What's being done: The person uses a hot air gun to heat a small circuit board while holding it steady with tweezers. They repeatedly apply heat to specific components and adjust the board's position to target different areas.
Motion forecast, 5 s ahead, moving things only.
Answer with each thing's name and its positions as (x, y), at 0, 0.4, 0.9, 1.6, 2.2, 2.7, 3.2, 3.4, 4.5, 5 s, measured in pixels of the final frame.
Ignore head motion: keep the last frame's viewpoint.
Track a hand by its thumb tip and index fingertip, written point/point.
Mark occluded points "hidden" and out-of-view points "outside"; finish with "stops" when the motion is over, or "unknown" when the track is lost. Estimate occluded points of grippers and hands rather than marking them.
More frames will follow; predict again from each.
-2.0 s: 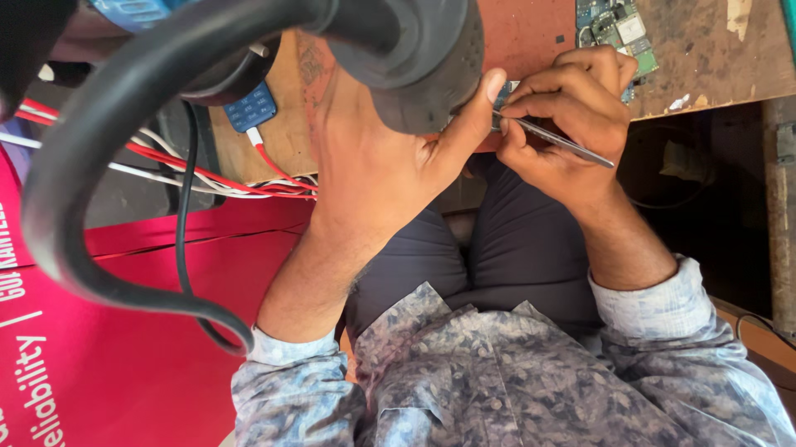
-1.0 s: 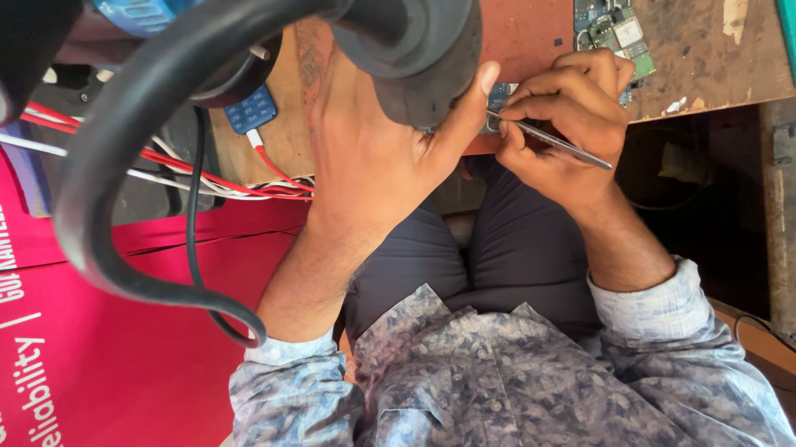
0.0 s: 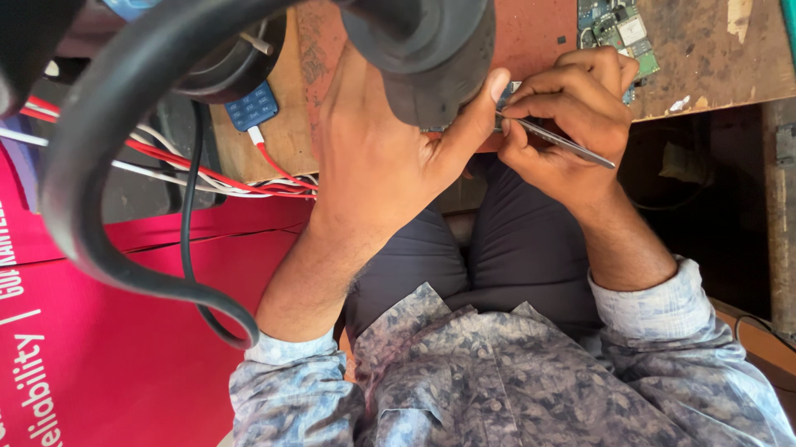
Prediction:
black hot air gun: (425, 52) (448, 39) (448, 53) (438, 44) (444, 40) (461, 44) (444, 47) (459, 41) (464, 35) (479, 35)
left hand: (497, 83)/(453, 57) (504, 72)/(439, 19) (488, 90)/(408, 21) (488, 81)/(427, 24) (494, 74)/(418, 14) (496, 79)/(438, 15) (501, 80)/(440, 18) (500, 72)/(434, 13) (510, 68)/(430, 18) (519, 59)/(443, 29)

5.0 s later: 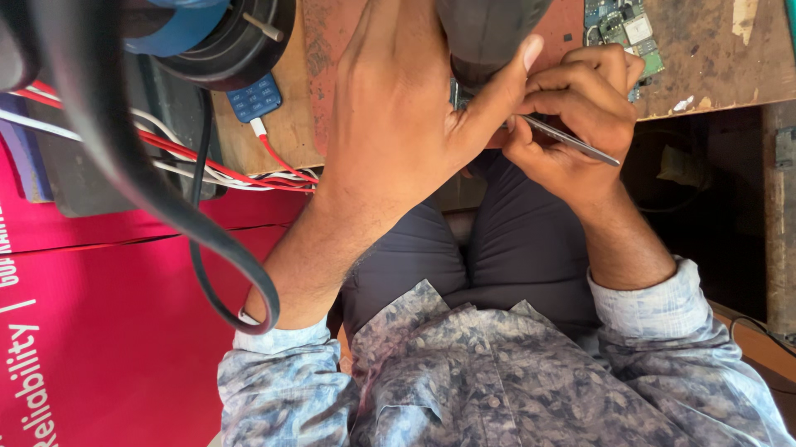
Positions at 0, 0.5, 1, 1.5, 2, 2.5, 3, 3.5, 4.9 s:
black hot air gun: (490, 27) (494, 26) (482, 26) (499, 35) (497, 28) (506, 36) (487, 41) (495, 37) (484, 32)
left hand: (529, 52)/(453, 20) (521, 55)/(461, 20) (513, 53)/(451, 15) (508, 77)/(454, 14) (505, 67)/(450, 7) (510, 84)/(447, 3) (500, 87)/(438, 23) (502, 88)/(445, 24) (508, 74)/(455, 2)

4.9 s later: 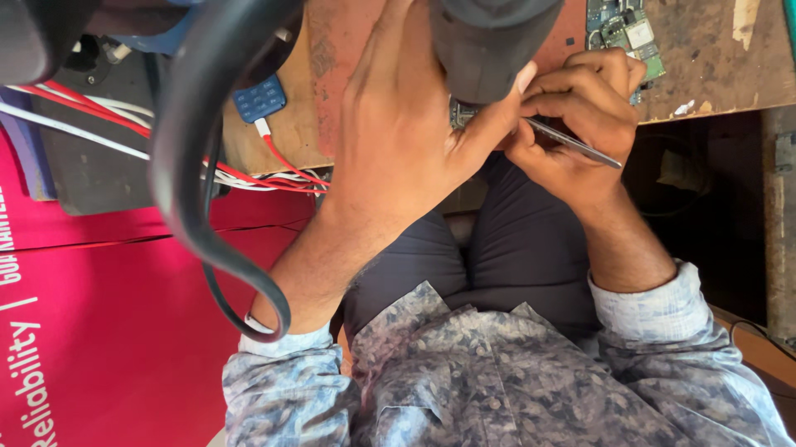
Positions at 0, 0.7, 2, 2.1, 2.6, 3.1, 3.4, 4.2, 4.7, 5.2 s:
black hot air gun: (490, 40) (498, 38) (480, 41) (485, 41) (505, 44) (489, 43) (363, 106) (210, 291) (224, 284) (234, 282)
left hand: (513, 80)/(462, 10) (506, 80)/(449, 13) (504, 74)/(450, 14) (517, 74)/(458, 14) (518, 94)/(466, 36) (509, 84)/(461, 23) (494, 110)/(472, 78) (296, 256)/(199, 237) (310, 245)/(214, 228) (323, 236)/(228, 222)

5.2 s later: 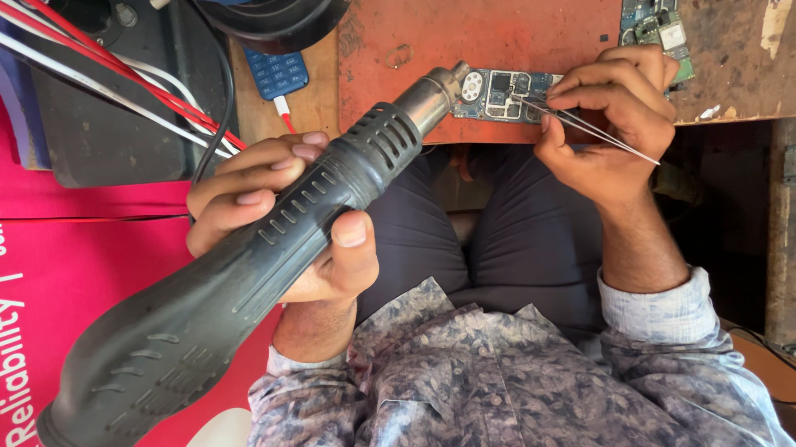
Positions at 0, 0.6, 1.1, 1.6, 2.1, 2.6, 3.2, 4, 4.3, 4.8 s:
black hot air gun: (259, 255) (264, 252) (265, 251) (268, 251) (270, 251) (270, 251) (273, 249) (275, 249) stops
left hand: (354, 213)/(254, 192) (362, 208)/(258, 187) (362, 209)/(261, 188) (365, 207)/(264, 186) (369, 210)/(264, 186) (370, 211)/(265, 187) (375, 210)/(271, 184) stops
right hand: (539, 113)/(554, 97) (540, 95)/(555, 86) (550, 103)/(562, 93) (548, 113)/(560, 104) (540, 106)/(551, 97) (536, 97)/(548, 86) (549, 114)/(559, 107) stops

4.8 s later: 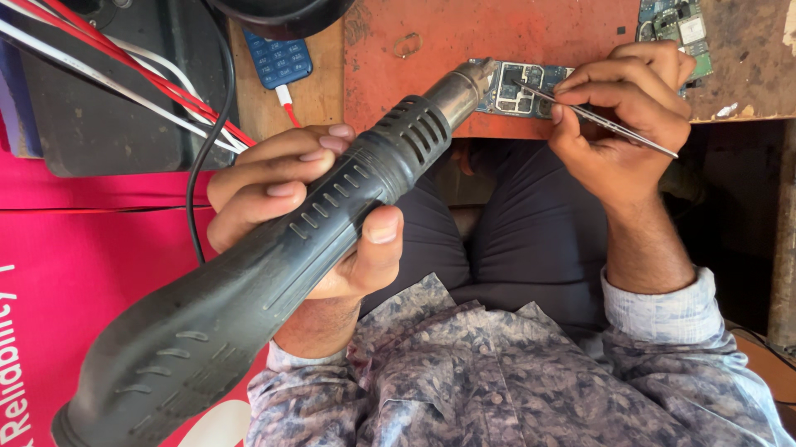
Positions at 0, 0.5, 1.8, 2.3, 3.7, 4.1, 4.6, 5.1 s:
black hot air gun: (286, 248) (307, 246) (376, 209) (380, 209) (423, 173) (444, 126) (478, 90) (494, 87)
metal tweezers: (599, 120) (595, 119) (586, 124) stops
left hand: (389, 210)/(279, 181) (421, 204)/(315, 176) (476, 147)/(423, 128) (484, 150)/(428, 130) (513, 125)/(467, 85) (522, 121)/(479, 70) (561, 87)/(514, 33) (547, 113)/(495, 43)
right hand: (555, 107)/(565, 97) (553, 105)/(563, 95) (542, 110)/(556, 98) (544, 109)/(557, 97) (539, 111)/(555, 98) (542, 112)/(555, 98) (541, 113)/(554, 99) (535, 111)/(554, 96)

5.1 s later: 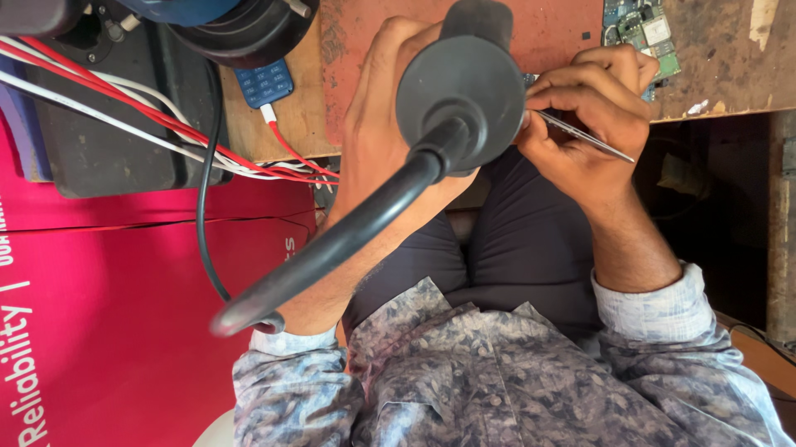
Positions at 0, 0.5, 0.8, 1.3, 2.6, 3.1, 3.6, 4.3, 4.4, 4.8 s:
black hot air gun: (461, 94) (462, 76) (484, 69) (491, 51) (478, 38) (508, 34) (516, 39) (520, 27) stops
left hand: (516, 117)/(458, 54) (513, 111)/(447, 33) (524, 112)/(447, 18) (525, 104)/(493, 51) (524, 73)/(467, 11) (538, 62)/(475, 8) (525, 80)/(466, 3) (541, 53)/(487, 0) (535, 52)/outside (537, 45)/(474, 3)

